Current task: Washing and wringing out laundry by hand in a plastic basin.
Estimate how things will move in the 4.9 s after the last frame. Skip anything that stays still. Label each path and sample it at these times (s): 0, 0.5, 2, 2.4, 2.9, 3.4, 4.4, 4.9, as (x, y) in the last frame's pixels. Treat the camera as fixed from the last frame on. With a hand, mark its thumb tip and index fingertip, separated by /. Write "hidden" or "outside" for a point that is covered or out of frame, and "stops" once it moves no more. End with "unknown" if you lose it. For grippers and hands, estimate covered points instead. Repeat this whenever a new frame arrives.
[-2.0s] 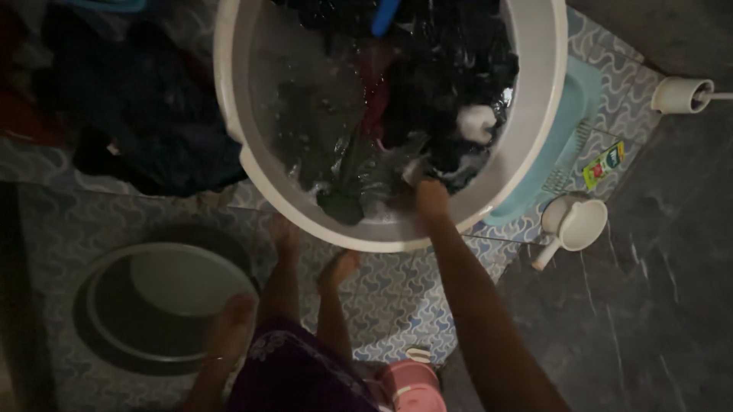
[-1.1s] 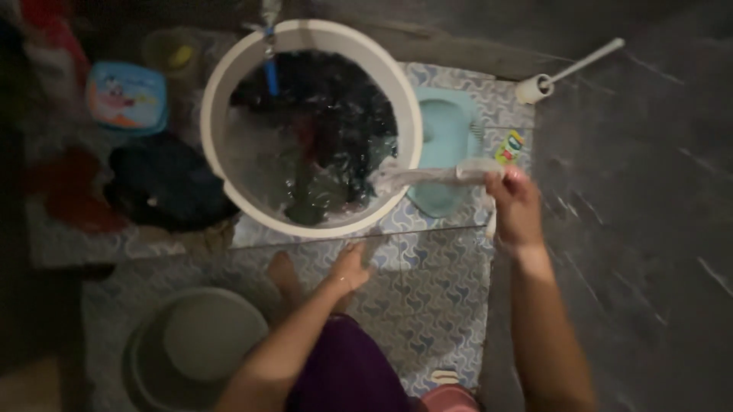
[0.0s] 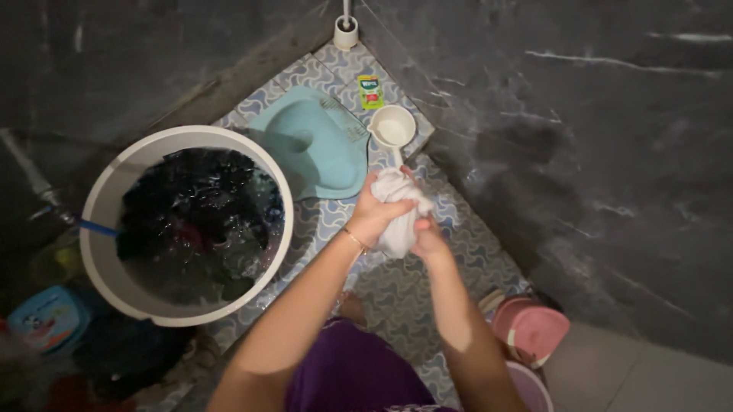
white cloth: (399, 211) (412, 213) (415, 215) (436, 214) (395, 213) (213, 341) (52, 344) (52, 344)
small maroon garment: (192, 238) (192, 238) (192, 238) (192, 238) (192, 238) (192, 238) (192, 238) (256, 225)
left hand: (411, 204)/(395, 169) (427, 213)/(431, 186) (408, 206)/(400, 185) (434, 211)/(434, 198) (387, 218)/(381, 198) (156, 365)/(154, 349) (277, 347)/(271, 344) (263, 316)/(265, 320)
right hand: (425, 224)/(402, 181) (385, 234)/(390, 201) (449, 200)/(413, 184) (438, 181)/(427, 184) (401, 191)/(380, 193) (265, 270)/(266, 271) (252, 227)/(230, 218) (288, 237)/(285, 235)

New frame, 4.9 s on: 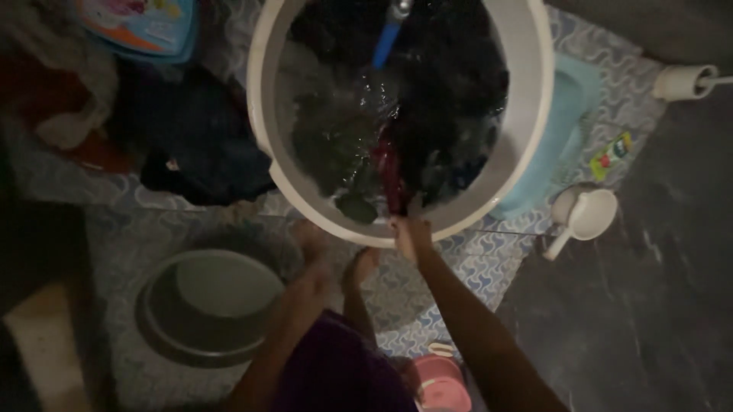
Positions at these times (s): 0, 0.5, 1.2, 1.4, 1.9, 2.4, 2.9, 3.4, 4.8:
small maroon garment: (389, 174) (556, 315) outside outside outside (521, 316) (89, 233) (57, 107) (57, 107)
small navy blue garment: (465, 176) (465, 176) (465, 176) (465, 176) (465, 176) (465, 176) (465, 176) (465, 176) (517, 276)
left hand: (330, 284)/(323, 282) (480, 266)/(485, 229) outside/(662, 408) outside (677, 402)/(640, 386) (522, 311)/(517, 300) (93, 210)/(70, 200) (201, 193)/(178, 161) (487, 288)/(496, 263)
right hand: (401, 212)/(400, 206) (575, 314)/(570, 297) outside/(589, 364) (535, 371)/(534, 357) (559, 335)/(570, 317) (477, 297)/(488, 280) (428, 300)/(429, 290) (420, 223)/(419, 216) (601, 316)/(579, 294)

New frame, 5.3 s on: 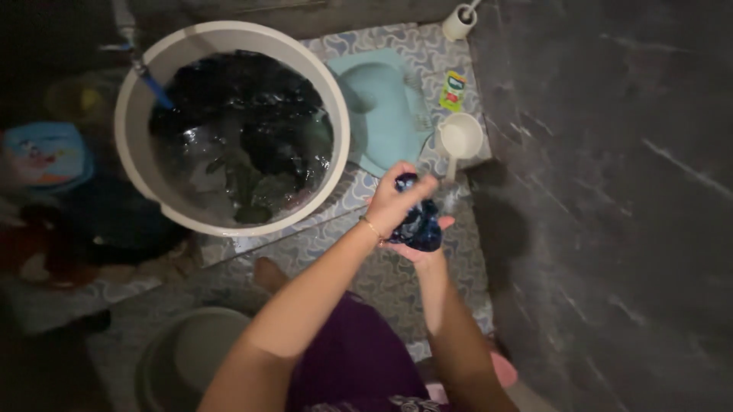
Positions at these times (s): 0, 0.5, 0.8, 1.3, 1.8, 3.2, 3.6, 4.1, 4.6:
small navy blue garment: (416, 220) (426, 228) (444, 195) (430, 209) (170, 253) hidden (11, 256) stops
teal green garment: (315, 140) (315, 140) (315, 140) (315, 140) (315, 140) (301, 148) (299, 170) (278, 223) (417, 280)
left hand: (412, 177)/(414, 176) (461, 218)/(454, 216) (473, 191)/(449, 205) (435, 209)/(422, 209) (124, 255)/(117, 261) (248, 330)/(248, 324) (243, 307)/(239, 300) (257, 281)/(251, 263) (369, 249)/(379, 210)
right hand: (446, 217)/(397, 190) (400, 247)/(400, 250) (405, 225)/(409, 217) (383, 230)/(388, 217) (282, 233)/(277, 221) (327, 186)/(335, 182) (334, 215)/(340, 216) (340, 210)/(347, 213) (523, 253)/(513, 253)

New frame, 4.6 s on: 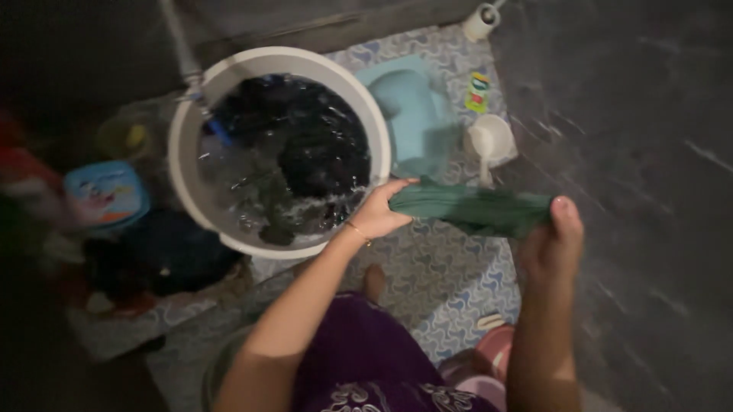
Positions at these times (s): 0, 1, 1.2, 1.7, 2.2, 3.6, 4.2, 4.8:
teal green garment: (472, 209) (502, 225) (504, 227) (507, 245) (313, 262) hidden (67, 278) (67, 278)
long black garment: hidden hidden hidden hidden (308, 195) (356, 190) (361, 177) (529, 237)
left hand: (415, 216)/(420, 183) (512, 225)/(515, 195) (528, 230)/(516, 218) (498, 252)/(497, 236) (305, 250)/(309, 240) (290, 274)/(290, 270) (342, 242)/(336, 227) (419, 185)/(417, 171)
right hand: (552, 200)/(543, 202) (446, 251)/(441, 240) (444, 242)/(447, 221) (448, 242)/(445, 234) (340, 263)/(339, 244) (355, 226)/(357, 209) (413, 212)/(421, 207) outside

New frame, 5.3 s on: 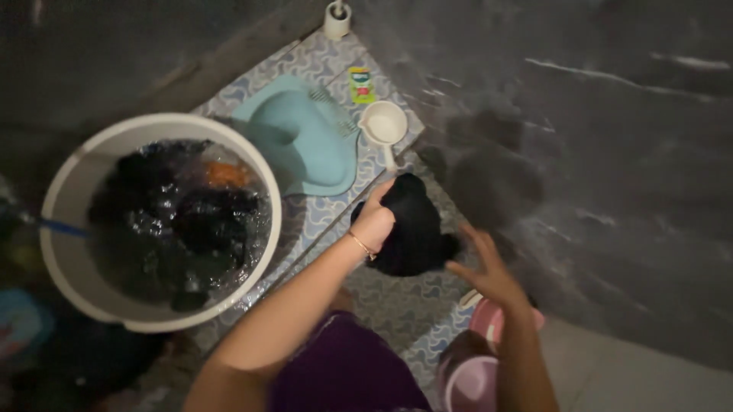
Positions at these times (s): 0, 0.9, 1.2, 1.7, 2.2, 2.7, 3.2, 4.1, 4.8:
long black garment: (407, 229) (422, 239) (419, 236) (465, 189) (404, 208) (384, 216) (406, 221) (364, 215) (102, 377)
left hand: (408, 209)/(411, 183) (471, 223)/(455, 198) (460, 216)/(453, 200) (446, 260)/(430, 182) (431, 235)/(415, 194) (403, 192)/(402, 186) (464, 207)/(444, 174) (389, 235)/(389, 218) (121, 384)/(76, 409)
right hand: (456, 272)/(468, 229) (400, 241)/(405, 210) (394, 221)/(401, 196) (422, 209)/(430, 183) (398, 234)/(410, 192) (444, 236)/(410, 213) (474, 194)/(438, 190) (393, 207)/(363, 216) (395, 233)/(393, 240)

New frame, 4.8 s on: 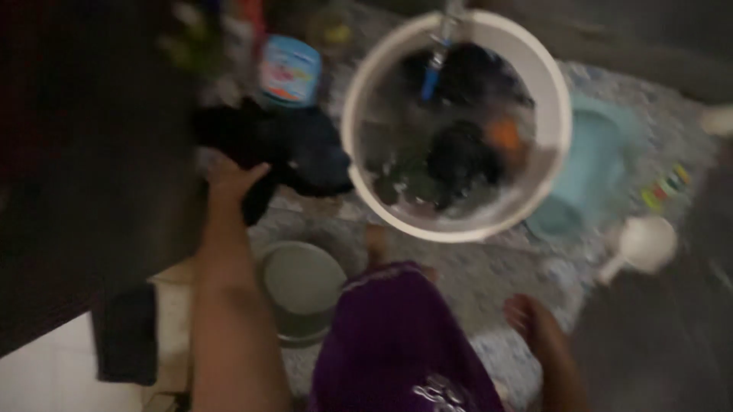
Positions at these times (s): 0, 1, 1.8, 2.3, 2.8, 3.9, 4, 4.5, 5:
long black garment: (246, 143) hidden (242, 104) stops
small orange garment: (504, 135) (524, 95) (513, 153) (628, 306) (729, 346) (603, 295) (587, 284) (383, 231) (199, 114)
left hand: (266, 165)/(229, 148) (508, 131)/(526, 115) (493, 208)/(491, 202) (578, 268)/(588, 270) (624, 324)/(652, 303) (599, 287)/(588, 272) (586, 270)/(570, 244) (361, 198)/(370, 204) (253, 141)/(239, 150)
right hand: (527, 291)/(512, 291) (494, 315)/(485, 307) (497, 271)/(488, 268) (591, 292)/(564, 248) (551, 295)/(547, 282) (530, 261)/(528, 259) (522, 260)/(519, 256) (400, 214)/(399, 209) (429, 210)/(423, 204)

